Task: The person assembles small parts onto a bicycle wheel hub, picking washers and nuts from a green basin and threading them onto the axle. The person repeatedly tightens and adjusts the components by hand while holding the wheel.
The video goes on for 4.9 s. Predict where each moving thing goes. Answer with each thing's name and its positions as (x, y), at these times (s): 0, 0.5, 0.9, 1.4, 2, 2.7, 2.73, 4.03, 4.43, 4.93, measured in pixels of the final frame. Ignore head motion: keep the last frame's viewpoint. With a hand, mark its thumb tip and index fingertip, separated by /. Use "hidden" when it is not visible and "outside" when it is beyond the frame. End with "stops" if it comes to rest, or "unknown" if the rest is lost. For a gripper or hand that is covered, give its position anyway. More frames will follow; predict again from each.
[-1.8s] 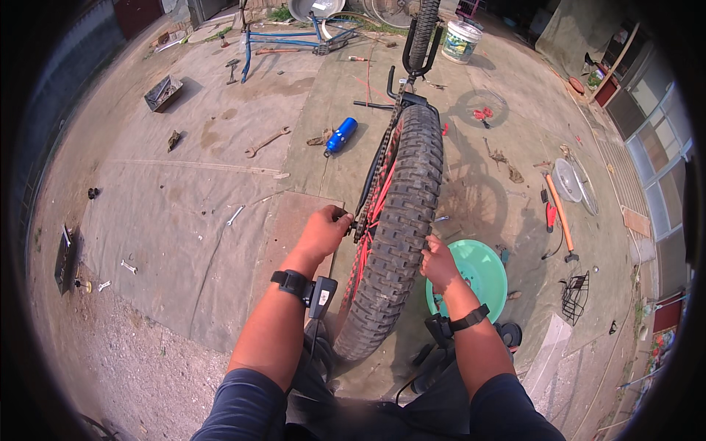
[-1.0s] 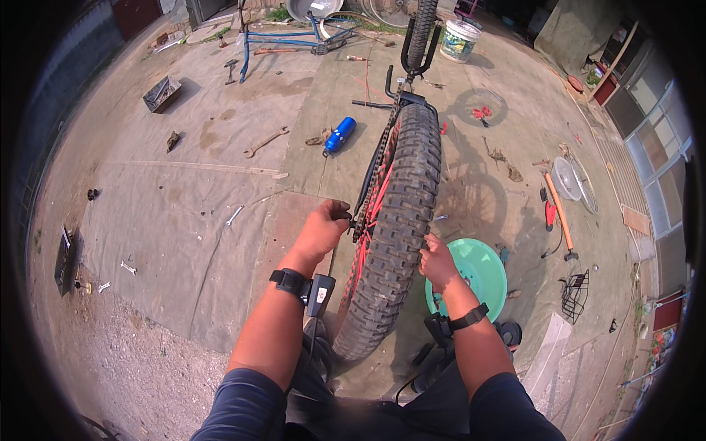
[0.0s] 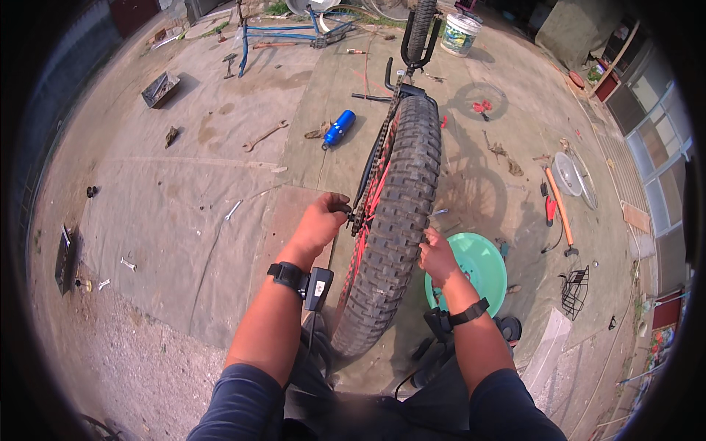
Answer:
left hand: (346, 207)/(347, 203) (348, 212)/(346, 207) (350, 212)/(347, 206) (353, 208)/(352, 203) (358, 206)/(353, 206) (356, 213)/(352, 206) (356, 213)/(352, 205) (357, 211)/(352, 201) (342, 203)/(343, 204) (312, 210)/(313, 199)
right hand: (413, 236)/(409, 235) (420, 236)/(417, 227) (423, 239)/(423, 222) (425, 241)/(420, 227) (439, 235)/(426, 225) (427, 241)/(421, 226) (427, 241)/(421, 226) (428, 240)/(424, 228) (449, 228)/(442, 227) (495, 235)/(487, 234)

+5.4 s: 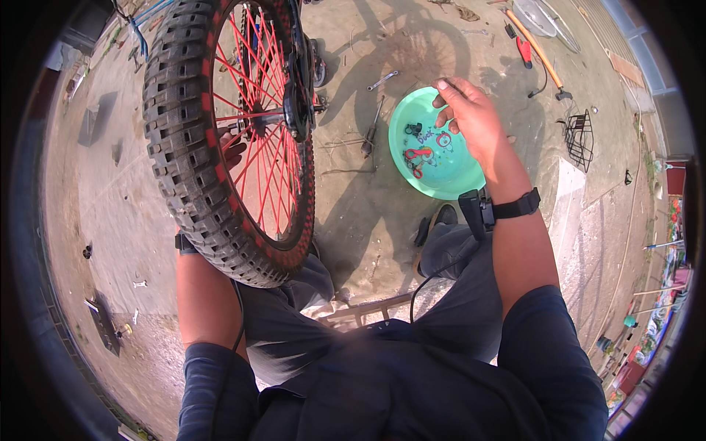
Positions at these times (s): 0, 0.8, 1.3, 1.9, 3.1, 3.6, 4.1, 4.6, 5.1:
left hand: (222, 138)/(224, 129) (230, 140)/(233, 131) (239, 153)/(240, 143) (243, 153)/(243, 143) (254, 153)/(256, 150) (254, 150)/(262, 150) (253, 153)/(260, 148) (253, 151)/(260, 148) (189, 152)/(194, 143)
right hand: (440, 83)/(434, 88) (369, 119)/(365, 114) (317, 138)/(317, 117) (314, 143)/(319, 125) (288, 140)/(289, 96) (290, 145)/(289, 99) (290, 145)/(289, 99) (303, 142)/(304, 92) (500, 91)/(502, 84)

